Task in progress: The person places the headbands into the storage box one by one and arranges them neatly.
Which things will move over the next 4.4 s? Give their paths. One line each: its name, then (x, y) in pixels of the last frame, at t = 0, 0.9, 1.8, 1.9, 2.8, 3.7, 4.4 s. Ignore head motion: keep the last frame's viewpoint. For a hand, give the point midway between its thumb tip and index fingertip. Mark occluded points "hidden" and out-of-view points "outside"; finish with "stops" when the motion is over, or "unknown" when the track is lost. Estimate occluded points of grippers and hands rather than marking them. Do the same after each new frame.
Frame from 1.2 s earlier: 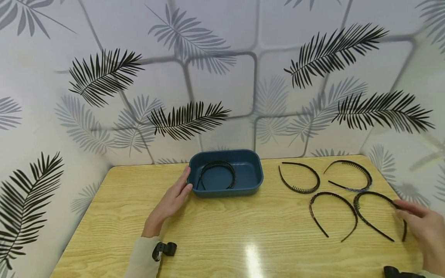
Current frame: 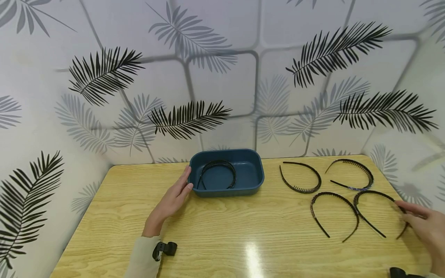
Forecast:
black toothed headband: (380, 212) (379, 212) (375, 205) (372, 204) (346, 194) (323, 193) (306, 195)
right hand: (390, 201) (383, 198) (378, 191) (375, 192) (351, 183) (330, 181) (313, 182)

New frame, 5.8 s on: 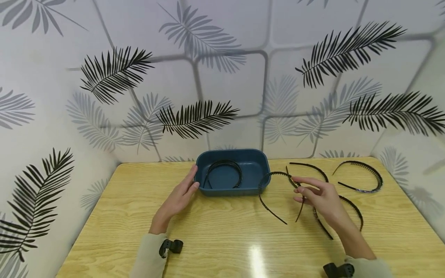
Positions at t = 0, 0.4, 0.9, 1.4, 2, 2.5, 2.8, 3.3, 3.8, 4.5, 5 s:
black toothed headband: (281, 194) (272, 186) (255, 176) (240, 167) (231, 166) (226, 168) (223, 170) stops
right hand: (291, 179) (282, 174) (266, 164) (254, 156) (244, 155) (238, 157) (236, 158) (235, 159) (236, 161) (237, 162) (241, 161)

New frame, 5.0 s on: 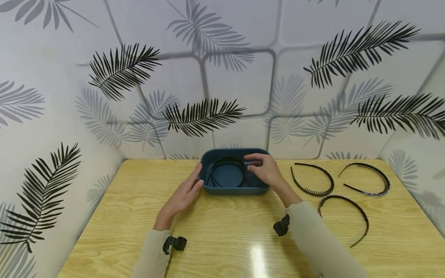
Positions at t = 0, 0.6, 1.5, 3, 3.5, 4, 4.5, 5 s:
right hand: (245, 161) (248, 161) (266, 173) (324, 182) (338, 182) (346, 186) (347, 192) (342, 196)

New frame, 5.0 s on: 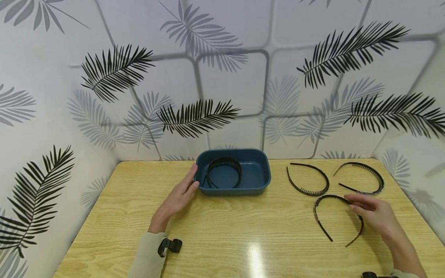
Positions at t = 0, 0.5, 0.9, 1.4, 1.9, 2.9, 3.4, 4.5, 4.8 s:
dark patterned toothed headband: (339, 218) (339, 218) (338, 217) (338, 217) (336, 215) (327, 218) (323, 214) (312, 206) (306, 203)
right hand: (337, 195) (336, 198) (337, 199) (339, 200) (338, 197) (332, 200) (330, 199) (320, 193) (316, 191)

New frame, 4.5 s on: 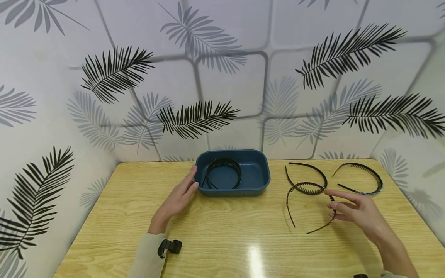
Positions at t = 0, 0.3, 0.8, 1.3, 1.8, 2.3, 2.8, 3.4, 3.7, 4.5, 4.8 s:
dark patterned toothed headband: (311, 206) (305, 204) (300, 201) (293, 202) (285, 198) (276, 195) (269, 189) (254, 179) (248, 173) (233, 163) (228, 164)
right hand: (319, 193) (315, 191) (311, 190) (303, 190) (296, 186) (289, 182) (282, 177) (268, 169) (264, 164) (250, 155) (245, 156)

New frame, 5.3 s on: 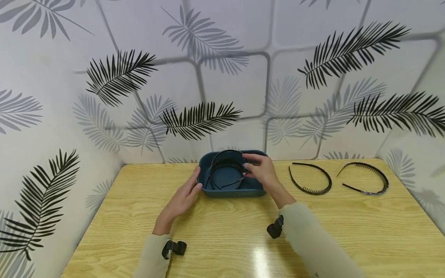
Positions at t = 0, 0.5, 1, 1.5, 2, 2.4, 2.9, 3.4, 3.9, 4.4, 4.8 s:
right hand: (244, 158) (240, 159) (240, 160) (239, 161) (241, 159) (245, 158) (253, 159) (266, 161) (276, 165) (286, 170) (292, 171)

